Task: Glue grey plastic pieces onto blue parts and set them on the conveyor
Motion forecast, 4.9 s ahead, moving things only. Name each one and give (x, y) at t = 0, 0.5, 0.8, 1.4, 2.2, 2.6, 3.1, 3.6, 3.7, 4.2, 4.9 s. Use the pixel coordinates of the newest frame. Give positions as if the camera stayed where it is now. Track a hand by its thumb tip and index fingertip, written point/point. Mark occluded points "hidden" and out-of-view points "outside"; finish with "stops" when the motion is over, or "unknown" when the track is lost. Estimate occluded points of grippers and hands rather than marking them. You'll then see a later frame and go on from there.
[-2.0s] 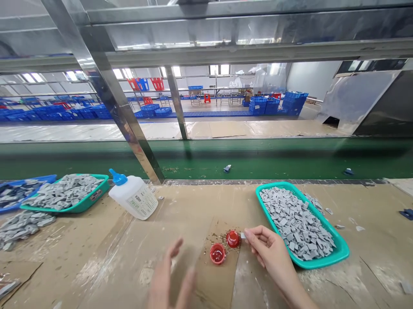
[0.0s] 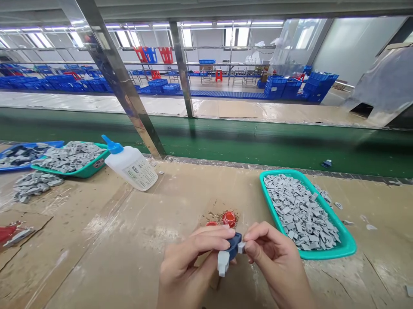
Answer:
blue part with grey tip: (229, 252) (236, 257) (237, 256) (219, 219) (209, 142) (203, 144) (169, 147) stops
blue part with grey tip: (327, 163) (327, 163) (327, 163) (327, 163) (327, 163) (327, 163) (327, 163) (327, 163) (327, 163) (327, 163) (236, 147)
small grey plastic piece: hidden hidden hidden hidden hidden (255, 218) (232, 216) (229, 217) (231, 217) (232, 217) (238, 214)
left hand: (224, 250)/(232, 251) (227, 253)/(239, 255) (229, 256)/(240, 250) (211, 221)/(208, 197) (202, 153)/(203, 141) (200, 153)/(204, 141) (203, 155)/(209, 153) (205, 156)/(212, 153) (205, 157)/(212, 152) (212, 152)/(216, 149) (228, 156)/(230, 151)
right hand: (244, 240)/(245, 245) (242, 238)/(247, 240) (240, 244)/(239, 243) (286, 212)/(287, 208) (284, 205)/(286, 208) (259, 222)/(255, 222) (233, 213)/(235, 220) (231, 214)/(234, 222) (231, 215)/(234, 222) (233, 214)/(236, 221) (241, 211)/(241, 219)

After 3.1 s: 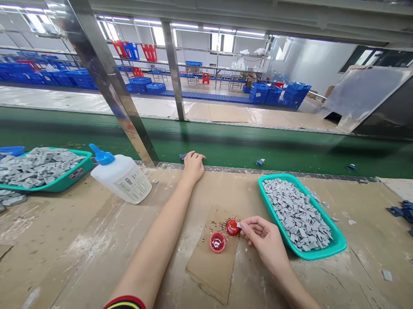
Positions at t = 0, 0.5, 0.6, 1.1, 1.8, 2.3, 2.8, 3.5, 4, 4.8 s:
blue part with grey tip: (260, 162) (260, 162) (260, 162) (260, 162) (223, 162) (237, 213) (244, 221) (252, 225) (243, 206) (203, 147)
small grey plastic piece: (239, 225) (236, 226) (237, 225) (239, 225) (246, 223) (257, 223) (257, 224) hidden hidden hidden
left hand: (200, 162)/(206, 159) (203, 163)/(209, 159) (202, 163)/(209, 158) (211, 159)/(214, 155) (228, 163)/(229, 158) (243, 220)/(243, 211) (253, 229)/(252, 219) (256, 229)/(265, 217) (249, 214)/(247, 194) (204, 153)/(202, 139)
right hand: (241, 222)/(241, 228) (239, 223)/(240, 230) (238, 224)/(240, 230) (241, 222)/(243, 229) (250, 220)/(248, 227) (262, 223)/(259, 228) (262, 222)/(260, 229) (264, 224)/(265, 231) (302, 211)/(305, 204) (281, 210)/(279, 210)

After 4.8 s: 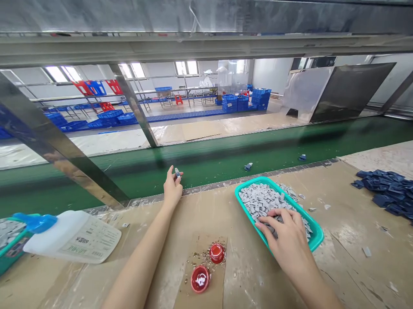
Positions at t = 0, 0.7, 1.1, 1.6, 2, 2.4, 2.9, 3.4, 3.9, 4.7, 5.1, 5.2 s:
blue part with grey tip: (177, 174) (179, 179) (159, 187) (159, 187) (159, 187) (159, 187) hidden hidden hidden hidden hidden hidden
blue part with grey tip: (248, 167) (248, 167) (248, 167) (248, 167) (248, 167) (248, 167) (206, 179) (190, 296) (209, 304) (209, 246) (177, 194) (179, 182)
small grey plastic piece: hidden (250, 238) (222, 261) (219, 256) (220, 255) (222, 250) (232, 246) (233, 271) (229, 288) hidden hidden hidden
left hand: (179, 180)/(174, 167) (180, 185)/(180, 172) (181, 185)/(182, 173) (182, 185)/(183, 175) (182, 185)/(184, 175) (197, 176)/(198, 174) (203, 179)/(202, 179) (191, 283)/(187, 271) (217, 295)/(216, 280) (197, 248)/(189, 223) (175, 195)/(173, 186) (177, 187)/(176, 177)
right hand: (261, 222)/(260, 222) (253, 244)/(249, 237) (222, 258)/(224, 267) (218, 253)/(223, 260) (218, 254)/(224, 260) (221, 246)/(224, 256) (233, 242)/(233, 251) (235, 266)/(236, 275) (232, 283)/(235, 292) (261, 230)/(261, 222) (274, 234)/(268, 233) (271, 231)/(266, 231)

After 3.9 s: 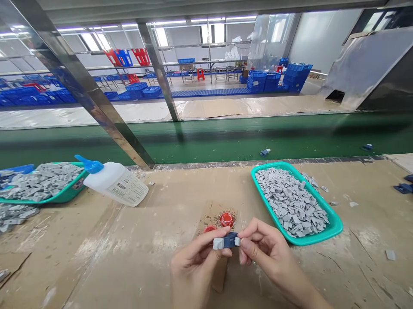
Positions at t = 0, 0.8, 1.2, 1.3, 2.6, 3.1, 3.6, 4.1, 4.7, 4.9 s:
blue part with grey tip: (226, 242) (230, 196) (196, 159) (198, 150) (143, 160) (143, 160) (143, 160) (143, 160) (143, 160) hidden
blue part with grey tip: (265, 153) (265, 153) (265, 153) (265, 153) (198, 172) (194, 177) (194, 177) (205, 202) (228, 249) (230, 249)
small grey plastic piece: hidden hidden hidden hidden (232, 223) (230, 221) (229, 220) (240, 218) (240, 243) (240, 245)
left hand: (226, 244)/(226, 233) (211, 207)/(205, 187) (192, 163)/(191, 154) (194, 156)/(194, 147) (203, 173)/(202, 168) (205, 176)/(203, 172) (205, 177)/(203, 172) (220, 204)/(210, 196) (241, 251)/(226, 242) (241, 251)/(226, 244)
right hand: (240, 238)/(241, 245) (274, 205)/(274, 198) (284, 213)/(278, 210) (281, 209)/(276, 208) (234, 224)/(235, 226) (229, 220)/(233, 224) (230, 220)/(233, 224) (243, 219)/(244, 224) (243, 241)/(248, 251) (242, 242)/(248, 242)

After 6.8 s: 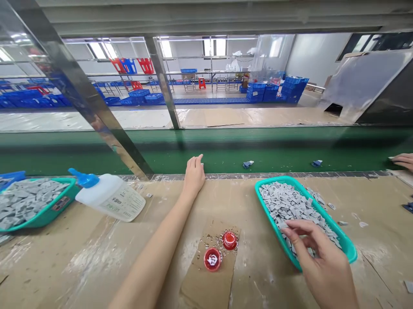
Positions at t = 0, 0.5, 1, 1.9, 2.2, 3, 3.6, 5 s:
blue part with grey tip: (248, 164) (248, 164) (248, 164) (248, 164) (210, 164) (235, 271) (251, 294) (208, 159)
small grey plastic piece: (283, 225) (236, 239) (234, 241) (236, 241) (235, 242) (268, 275) (258, 283) hidden
left hand: (202, 166)/(203, 155) (196, 167)/(200, 159) (197, 167)/(202, 162) (210, 168)/(211, 161) (209, 167)/(211, 160) (236, 274)/(229, 253) (250, 289)/(249, 267) (203, 164)/(201, 149)
right hand: (287, 231)/(284, 228) (237, 240)/(240, 242) (235, 241)/(239, 244) (237, 239)/(240, 244) (236, 242)/(239, 247) (278, 276)/(271, 248) (263, 279)/(263, 251) (293, 224)/(286, 224)

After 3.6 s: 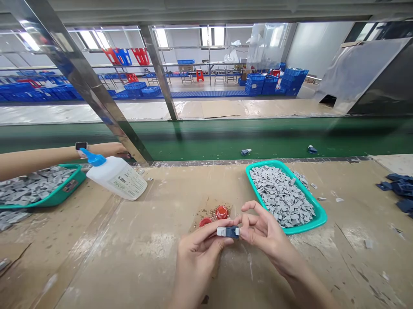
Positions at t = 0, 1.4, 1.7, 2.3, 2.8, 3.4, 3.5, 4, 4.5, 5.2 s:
blue part with grey tip: (228, 232) (201, 144) (193, 145) (159, 150) (159, 150) (159, 150) (159, 150) (159, 150) (159, 150) hidden
blue part with grey tip: (246, 152) (246, 152) (246, 152) (198, 164) (194, 168) (197, 167) (198, 169) (222, 221) (228, 226) (204, 151)
small grey plastic piece: hidden (267, 193) (239, 212) (227, 212) (224, 213) (227, 211) (231, 209) (235, 224) (234, 229) hidden
left hand: (230, 236)/(231, 222) (198, 152)/(196, 138) (214, 148)/(214, 142) (201, 164)/(201, 160) (203, 171)/(199, 165) (206, 171)/(201, 164) (209, 176)/(203, 167) (225, 229)/(218, 215) (230, 233)/(227, 218) (191, 165)/(187, 154)
right hand: (240, 228)/(244, 212) (272, 195)/(267, 196) (241, 209)/(241, 220) (229, 211)/(228, 215) (224, 213)/(227, 216) (228, 211)/(230, 215) (234, 210)/(234, 213) (238, 224)/(238, 228) (238, 226)/(243, 226) (270, 199)/(269, 198)

